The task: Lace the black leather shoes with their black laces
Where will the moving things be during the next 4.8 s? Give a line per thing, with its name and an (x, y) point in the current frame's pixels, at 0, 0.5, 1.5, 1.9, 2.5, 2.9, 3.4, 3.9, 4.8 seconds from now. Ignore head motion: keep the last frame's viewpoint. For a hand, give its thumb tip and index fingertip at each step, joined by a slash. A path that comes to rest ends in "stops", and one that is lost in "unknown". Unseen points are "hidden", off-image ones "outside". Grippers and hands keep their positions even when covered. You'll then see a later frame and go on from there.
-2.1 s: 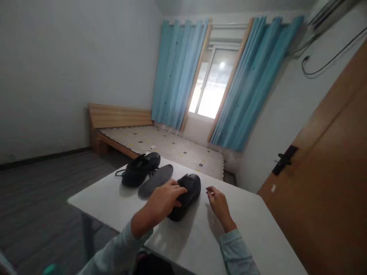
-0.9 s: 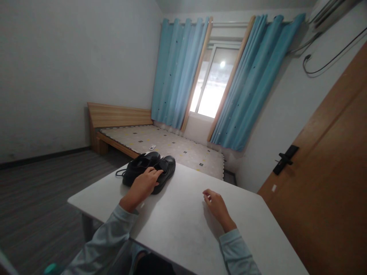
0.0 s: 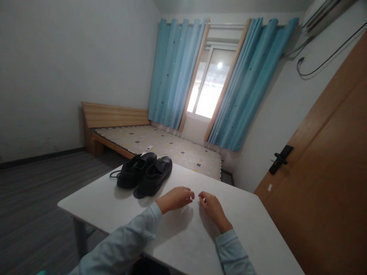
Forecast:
black leather shoe: (155, 176) (155, 176) (161, 170) (161, 170) (173, 166) (192, 182) (194, 188) (197, 194) (196, 205)
left hand: (191, 201)/(194, 200) (186, 198)/(187, 199) (164, 177)/(163, 174) (163, 177)/(163, 176) (176, 175)/(178, 174) (191, 189)/(192, 189) (197, 197)/(196, 197) (201, 215)/(208, 207) (200, 218)/(205, 205)
right hand: (201, 198)/(198, 198) (201, 199)/(197, 199) (201, 200)/(197, 199) (201, 199)/(197, 199) (203, 198)/(199, 196) (208, 192)/(205, 187) (205, 188)/(205, 183) (204, 195)/(202, 182) (202, 195)/(204, 184)

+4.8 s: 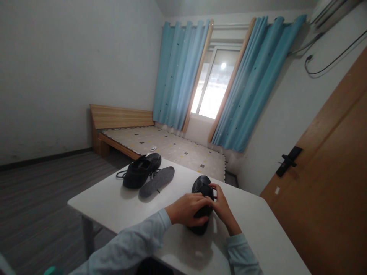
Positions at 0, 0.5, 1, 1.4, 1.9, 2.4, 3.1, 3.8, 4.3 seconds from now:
black leather shoe: (202, 206) (200, 209) (200, 206) (200, 205) (201, 205) (201, 206) (208, 215) (209, 178) (200, 210)
dark grey insole: (157, 182) (157, 182) (157, 182) (157, 182) (172, 176) (170, 186) (202, 208) (202, 234) (228, 227)
left hand: (206, 220)/(212, 207) (203, 197)/(207, 195) (183, 163)/(187, 164) (174, 164)/(179, 165) (175, 167)/(177, 169) (179, 165)/(186, 168) (211, 171)/(216, 171) (208, 190)/(214, 192) (208, 190)/(206, 194)
right hand: (208, 196)/(209, 186) (204, 198)/(208, 186) (206, 199)/(207, 187) (207, 196)/(208, 186) (209, 194)/(208, 185) (209, 196)/(209, 187) (210, 193)/(210, 184) (212, 191)/(211, 185) (213, 190)/(212, 184)

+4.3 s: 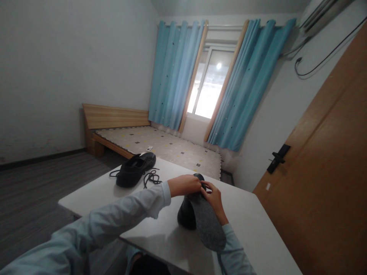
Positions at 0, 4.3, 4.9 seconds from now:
left hand: (195, 188)/(194, 192) (196, 201)/(192, 199) (185, 226)/(190, 208)
right hand: (201, 188)/(200, 182) (199, 196)/(194, 183) (198, 195)/(195, 183)

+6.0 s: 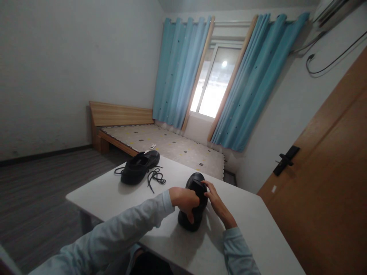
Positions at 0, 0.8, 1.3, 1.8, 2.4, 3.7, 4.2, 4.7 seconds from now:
black shoelace: (156, 177) (156, 177) (156, 177) (174, 189) (173, 198) (176, 199) stops
left hand: (192, 223)/(189, 213) (154, 185)/(162, 186) (163, 190)/(167, 192) (193, 165)/(194, 165) (190, 170)/(191, 168) (190, 179)/(192, 181) stops
right hand: (206, 194)/(201, 182) (206, 193)/(202, 182) (205, 193)/(202, 183) (206, 196)/(201, 183) (205, 199)/(198, 179) (201, 197)/(193, 186) (200, 187)/(195, 183) (199, 183)/(194, 183)

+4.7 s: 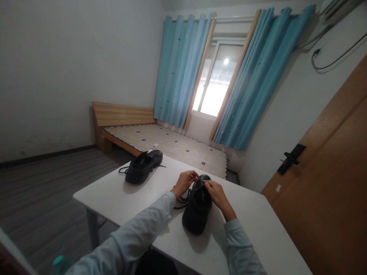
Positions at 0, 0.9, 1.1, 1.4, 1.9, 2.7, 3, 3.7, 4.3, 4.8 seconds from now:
black leather shoe: (198, 205) (198, 206) (198, 206) (199, 208) (197, 212) stops
black shoelace: (183, 199) (183, 199) (183, 199) (183, 199) (179, 202) stops
left hand: (197, 178)/(199, 178) (203, 177)/(205, 176) (204, 179)/(204, 181) (202, 178)/(200, 183) (198, 175)/(197, 181) (205, 185)/(205, 185) (206, 185)/(205, 185) (205, 187)/(205, 186) (205, 187)/(206, 185) (202, 178)/(203, 180)
right hand: (206, 182)/(200, 181) (206, 179)/(205, 181) (207, 177)/(206, 179) (206, 181)/(209, 180) (212, 188)/(211, 184) (210, 187)/(209, 186) (209, 186)/(209, 186) (209, 186)/(208, 186) (204, 185)/(209, 189) (209, 184)/(213, 188)

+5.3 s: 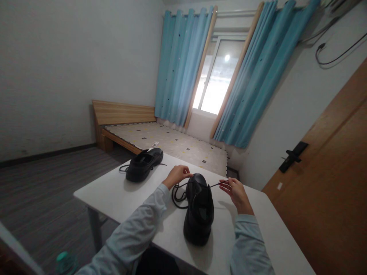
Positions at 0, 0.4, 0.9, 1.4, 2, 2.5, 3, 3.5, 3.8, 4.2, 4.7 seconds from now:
black shoelace: (181, 196) (214, 188) (216, 191) (220, 189) (208, 183) (206, 185) (202, 174) (203, 173) (209, 171) (210, 170) (207, 165)
left hand: (193, 175)/(189, 176) (189, 203)/(188, 201) (186, 203)/(185, 200) (192, 163)/(191, 164) (205, 178)/(205, 179) (205, 183)/(204, 183) (196, 165)/(194, 167) (196, 164)/(194, 166) (201, 173)/(198, 174) (199, 173)/(197, 173) (196, 157)/(193, 158)
right hand: (226, 176)/(228, 180) (234, 173)/(234, 178) (229, 174)/(231, 179) (254, 173)/(254, 178) (207, 174)/(207, 176) (205, 175)/(204, 179) (212, 182)/(210, 178) (210, 179)/(211, 181) (217, 174)/(219, 176) (221, 174)/(220, 174) (216, 176)/(215, 176)

